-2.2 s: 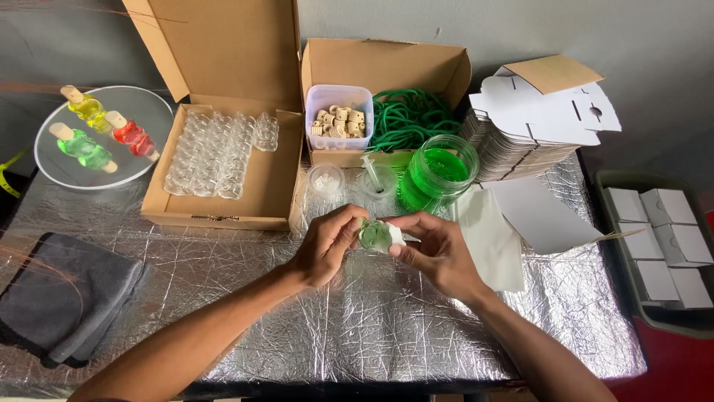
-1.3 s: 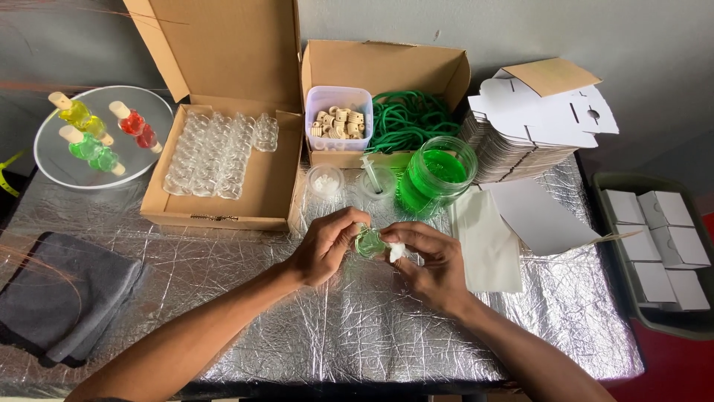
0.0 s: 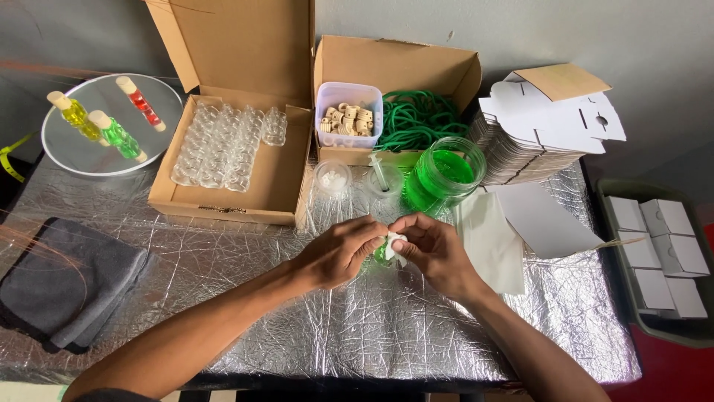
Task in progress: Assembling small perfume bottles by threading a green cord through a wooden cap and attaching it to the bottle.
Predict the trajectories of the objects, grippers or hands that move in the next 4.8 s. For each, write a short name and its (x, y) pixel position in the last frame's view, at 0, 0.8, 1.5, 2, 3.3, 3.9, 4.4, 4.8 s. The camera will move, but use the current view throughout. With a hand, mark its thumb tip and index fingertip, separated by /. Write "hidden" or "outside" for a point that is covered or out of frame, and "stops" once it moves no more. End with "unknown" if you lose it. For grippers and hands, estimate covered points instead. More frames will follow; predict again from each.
small glass bottle of green liquid: (383, 252) (385, 243) (387, 245) (387, 246) (363, 225) (371, 233) (381, 247) (384, 247)
small piece of white tissue: (396, 247) (401, 242) (404, 246) (406, 251) (373, 241) (381, 243) (388, 239) (381, 267)
left hand: (377, 239)/(385, 247) (370, 232)/(384, 233) (375, 235)/(384, 237) (375, 235)/(383, 239) (353, 207)/(351, 232) (368, 220)/(362, 240) (374, 237)/(367, 250) (371, 237)/(370, 249)
right hand: (388, 246)/(385, 230) (404, 226)/(383, 226) (387, 265)/(388, 236) (384, 265)/(387, 250) (388, 245)/(373, 239) (388, 241)/(380, 236) (395, 240)/(382, 237) (390, 260)/(378, 268)

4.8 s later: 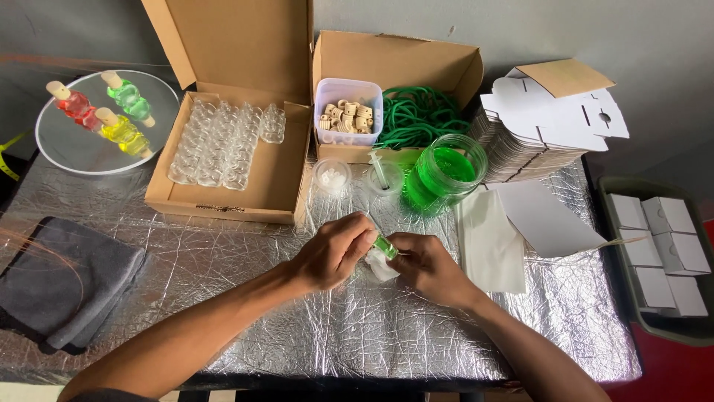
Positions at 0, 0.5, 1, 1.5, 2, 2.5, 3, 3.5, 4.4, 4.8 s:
small piece of white tissue: (380, 266) (398, 255) (398, 249) (398, 250) (400, 249) (403, 241) (401, 233) (385, 244) (395, 249) (399, 237)
left hand: (370, 236)/(369, 248) (366, 232)/(378, 232) (367, 230)/(377, 230) (362, 228)/(367, 243) (371, 240)/(373, 249) (376, 243)/(377, 249) (368, 235)/(372, 241) (360, 237)/(377, 246) (359, 236)/(380, 241) (360, 225)/(376, 228)
right hand: (390, 259)/(378, 267) (399, 236)/(378, 249) (390, 238)/(379, 251) (395, 233)/(369, 238) (399, 237)/(402, 234) (405, 231)/(404, 229) (404, 224)/(400, 223) (389, 252)/(386, 243) (397, 244)/(386, 243) (392, 243)/(382, 231)

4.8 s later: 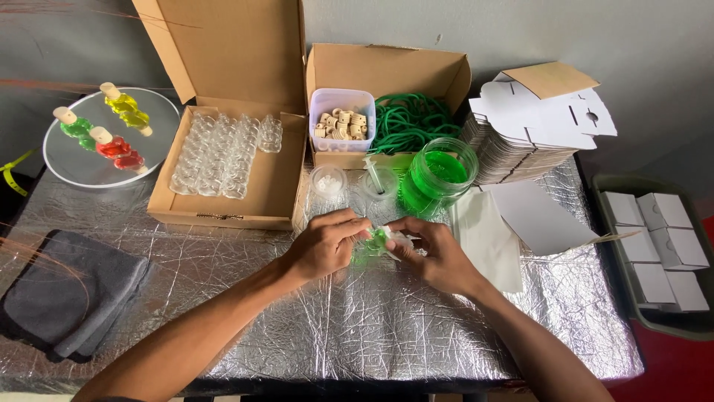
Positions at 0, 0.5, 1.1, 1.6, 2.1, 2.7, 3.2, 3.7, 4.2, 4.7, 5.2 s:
small glass bottle of green liquid: (373, 241) (365, 234) (374, 236) (369, 227) (368, 228) (366, 235) (371, 235) (369, 240) (368, 238) (365, 235) (363, 240)
small piece of white tissue: (395, 239) (386, 241) (389, 250) (381, 229) (371, 245) (377, 230) (371, 249) (386, 244) (382, 242) (372, 257) (375, 236)
left hand: (358, 229)/(374, 232) (363, 224)/(364, 226) (360, 223)/(368, 223) (362, 222)/(363, 221) (362, 219)/(354, 239) (364, 224)/(359, 241) (367, 236)/(366, 239) (369, 231)/(367, 238) (364, 225)/(362, 235) (362, 221)/(361, 234) (367, 225)/(367, 235)
right hand: (388, 246)/(378, 234) (390, 251)/(373, 233) (388, 259)/(373, 246) (391, 246)/(378, 215) (395, 249)/(369, 239) (388, 235)/(378, 224) (373, 253)/(375, 246) (384, 249)/(377, 239) (388, 242)/(379, 234) (383, 262)/(365, 255) (383, 240)/(377, 230)

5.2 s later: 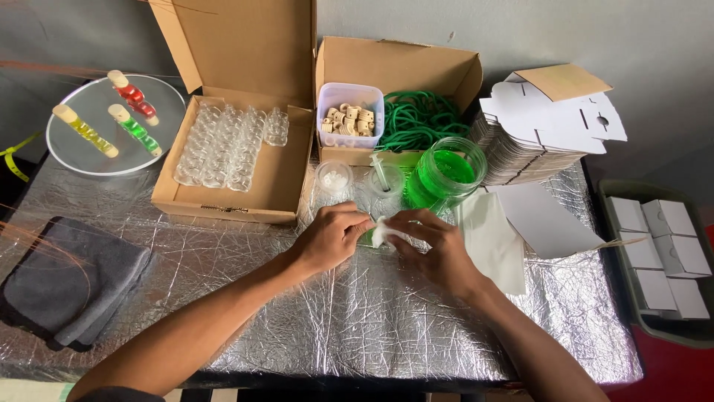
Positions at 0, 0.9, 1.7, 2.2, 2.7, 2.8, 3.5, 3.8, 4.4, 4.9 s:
small glass bottle of green liquid: (367, 237) (371, 236) (375, 237) (376, 243) (382, 246) (381, 245) (367, 245) (374, 244) stops
small piece of white tissue: (382, 233) (392, 263) (385, 248) (390, 252) (396, 244) (396, 245) (377, 255) (389, 243) (386, 261) (392, 256)
left hand: (372, 222)/(372, 232) (373, 219)/(371, 231) (374, 230)/(384, 229) (377, 237)/(381, 238) (377, 237)/(384, 239) (379, 235)/(385, 236) (373, 227)/(375, 227) stops
right hand: (389, 238)/(383, 227) (404, 258)/(386, 260) (393, 250)/(383, 247) (389, 247)/(381, 251) (396, 241)/(389, 237) (395, 243)/(388, 239) (378, 254)/(370, 249) (387, 238)/(382, 234) (389, 263)/(383, 263) (397, 255)/(388, 251)

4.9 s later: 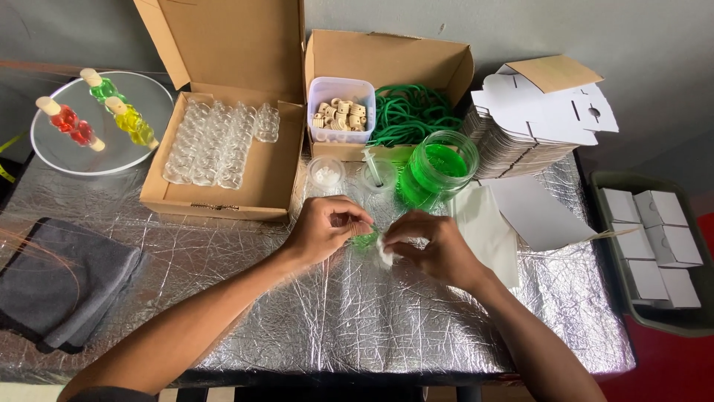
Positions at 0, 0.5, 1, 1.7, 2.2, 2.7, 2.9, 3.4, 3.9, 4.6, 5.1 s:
small piece of white tissue: (385, 252) (376, 243) (384, 253) (376, 247) (381, 240) (378, 232) (377, 235) (363, 251) (362, 260) (365, 244) (367, 249)
left hand: (371, 226)/(371, 223) (372, 234)/(371, 234) (375, 246)/(376, 247) (375, 233)/(370, 233) (371, 233)/(364, 241) (368, 231)/(361, 241) (366, 232)/(360, 242) (364, 220)/(348, 225) (361, 210)/(339, 214) (365, 216)/(351, 215) (361, 215)/(349, 210)
right hand: (390, 251)/(380, 247) (380, 240)/(374, 234) (384, 244)/(371, 240) (381, 240)/(374, 239) (381, 235)/(378, 227) (384, 231)/(378, 225) (382, 236)/(379, 231) (366, 257)/(360, 254) (367, 258)/(358, 258) (371, 244)/(360, 240) (374, 248)/(366, 250)

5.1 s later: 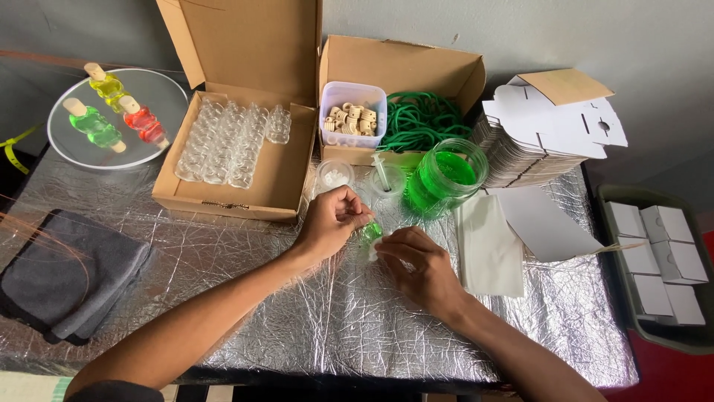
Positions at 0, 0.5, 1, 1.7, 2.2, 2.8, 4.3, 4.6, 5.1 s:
small piece of white tissue: (375, 252) (375, 257) (389, 251) (384, 247) (373, 258) (387, 237) (385, 258) (386, 240) (390, 242)
left hand: (369, 219)/(358, 213) (370, 218)/(358, 210) (379, 229)/(373, 230) (377, 225)/(376, 213) (377, 224)/(369, 213) (380, 229)/(369, 218) (378, 229)/(364, 228) stops
right hand: (381, 252)/(374, 254) (381, 257)/(375, 257) (394, 249)/(392, 248) (382, 249)/(376, 242) (374, 259)/(369, 253) (388, 238)/(386, 232) (383, 257)/(379, 250) (389, 242)/(387, 236) (391, 239)/(387, 235)

